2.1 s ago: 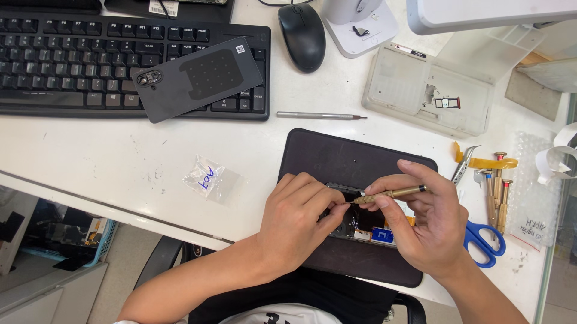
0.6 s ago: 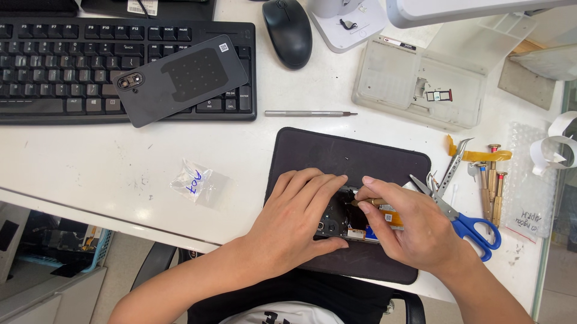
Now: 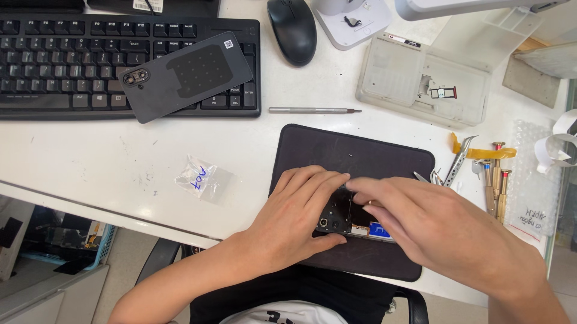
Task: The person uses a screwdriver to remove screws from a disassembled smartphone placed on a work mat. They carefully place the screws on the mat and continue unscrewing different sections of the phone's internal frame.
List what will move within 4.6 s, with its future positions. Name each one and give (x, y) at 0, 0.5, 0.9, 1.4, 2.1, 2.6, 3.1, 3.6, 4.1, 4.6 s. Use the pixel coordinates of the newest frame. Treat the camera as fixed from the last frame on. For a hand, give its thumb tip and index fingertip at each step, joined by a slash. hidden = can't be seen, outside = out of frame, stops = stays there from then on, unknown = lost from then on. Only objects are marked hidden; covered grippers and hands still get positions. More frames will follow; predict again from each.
gold precision screwdriver: hidden hidden hidden (388, 200) (392, 147) (395, 155) (375, 183) (374, 185) (371, 189) (381, 190)
left hand: (340, 244)/(345, 176) (339, 244)/(344, 178) (339, 244)/(344, 178) (339, 245)/(342, 179) (341, 245)/(344, 180) (347, 232)/(335, 174) (332, 201)/(330, 193) (332, 200)/(328, 193) (331, 201)/(327, 194) (345, 237)/(335, 176)
right hand: (372, 222)/(358, 195) (358, 211)/(351, 186) (358, 213)/(352, 192) (377, 206)/(371, 160) (386, 146)/(406, 114) (389, 155)/(413, 120) (368, 185)/(388, 149) (366, 189)/(387, 153) (364, 192)/(384, 159) (373, 190)/(397, 160)

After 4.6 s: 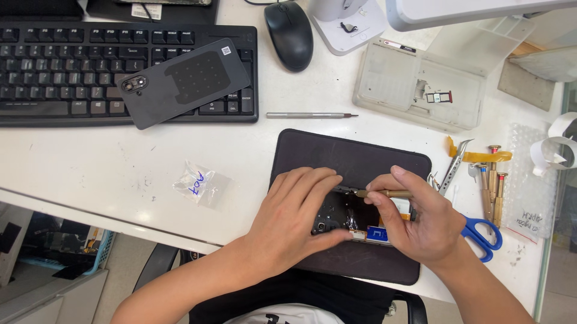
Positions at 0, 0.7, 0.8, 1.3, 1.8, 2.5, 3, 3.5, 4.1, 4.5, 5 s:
gold precision screwdriver: (381, 193) (382, 187) (381, 187) hidden hidden hidden (539, 153) (535, 140) (542, 156) hidden hidden
left hand: (346, 240)/(336, 179) (346, 250)/(345, 180) (346, 250)/(345, 180) (346, 251)/(344, 181) (345, 249)/(340, 182) (344, 246)/(343, 180) (329, 245)/(334, 181) (343, 251)/(349, 178) (344, 250)/(369, 171) (345, 255)/(374, 174) (359, 254)/(382, 181)
right hand: (374, 194)/(397, 164) (366, 189)/(384, 158) (363, 191)/(381, 159) (370, 207)/(357, 185) (357, 201)/(349, 179) (361, 195)/(355, 181) (506, 158)/(558, 121) (517, 138)/(573, 110) (506, 159)/(529, 113) (372, 260)/(376, 189) (373, 259)/(379, 193)

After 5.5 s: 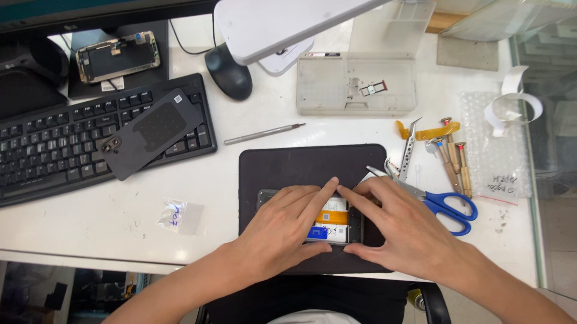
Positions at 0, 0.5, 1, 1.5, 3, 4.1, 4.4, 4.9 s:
gold precision screwdriver: hidden hidden hidden (367, 193) hidden hidden hidden (458, 118)
opened smartphone with exposed battery: (311, 217) (314, 219) (314, 223) (325, 207) (311, 173) (312, 172) (305, 216) (307, 214)
left hand: (324, 256)/(333, 179) (289, 251)/(287, 182) (271, 255)/(271, 186) (281, 216)/(275, 167) (290, 161)/(268, 141) (290, 166)/(267, 140) (281, 246)/(267, 175) (287, 250)/(278, 187)
right hand: (352, 253)/(338, 189) (336, 252)/(328, 190) (343, 257)/(332, 191) (356, 226)/(343, 182) (335, 177)/(319, 169) (331, 187)/(320, 168) (332, 245)/(319, 177) (462, 97)/(417, 97)

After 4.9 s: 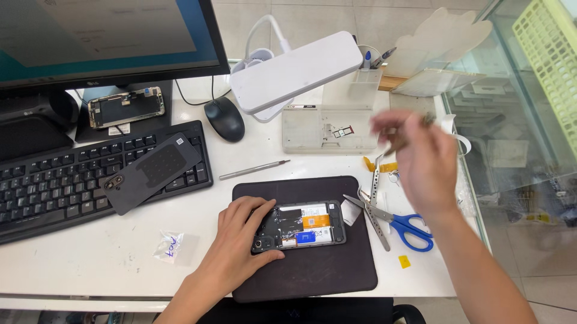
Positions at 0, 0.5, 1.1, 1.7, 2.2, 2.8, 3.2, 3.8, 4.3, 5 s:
gold precision screwdriver: (406, 135) (379, 110) (368, 108) (374, 111) (352, 131) (362, 112) (359, 111) (359, 114) (363, 114) (333, 147)
left hand: (282, 260)/(272, 202) (298, 248)/(294, 205) (304, 253)/(301, 229) (296, 238)/(293, 218) (317, 163)/(308, 144) (298, 167)/(291, 166) (295, 168)/(292, 164) (294, 166)/(292, 162) (294, 167)/(293, 163) (300, 160)/(297, 154)
right hand: (405, 119)/(376, 122) (372, 108)/(379, 95) (358, 112)/(383, 79) (366, 114)/(393, 80) (342, 137)/(366, 96) (360, 111)/(372, 107) (357, 111)/(367, 106) (357, 112)/(366, 107) (362, 112)/(369, 107) (332, 147)/(341, 138)

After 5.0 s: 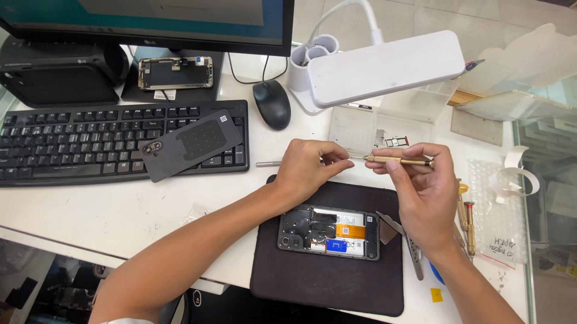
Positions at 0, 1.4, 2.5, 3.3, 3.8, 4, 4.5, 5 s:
gold precision screwdriver: (394, 160) (435, 140) (383, 178) (436, 140) (434, 143) (435, 146) (394, 173) (426, 148)
left hand: (348, 165)/(345, 157) (347, 186)/(344, 182) (344, 184)/(344, 177) (317, 197)/(340, 179) (340, 189)/(342, 178) (344, 187)/(344, 175) (354, 180)/(351, 174) (349, 197)/(350, 191)
right hand: (393, 160)/(406, 152) (434, 140)/(443, 131) (381, 179)/(388, 166) (434, 140)/(443, 129) (434, 142)/(442, 131) (431, 145)/(440, 133) (393, 175)/(401, 159) (425, 149)/(434, 137)

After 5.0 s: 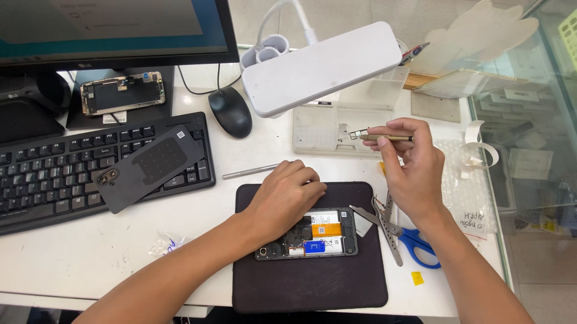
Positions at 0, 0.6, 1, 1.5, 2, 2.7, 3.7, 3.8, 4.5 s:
gold precision screwdriver: (384, 138) (382, 138) (365, 155) (358, 173) (357, 175) (352, 179) (362, 202) stops
left hand: (320, 197)/(320, 191) (323, 190)/(316, 185) (323, 176)/(316, 159) (321, 176)/(317, 173) (320, 178)/(317, 175) (322, 185)/(317, 175) (325, 263)/(332, 204) (325, 264)/(332, 205) (325, 265)/(331, 214)
right hand: (383, 139)/(390, 126) (381, 139)/(386, 126) (367, 158)/(372, 142) (357, 176)/(362, 157) (356, 177)/(359, 160) (351, 181)/(354, 163) (361, 209)/(363, 179) stops

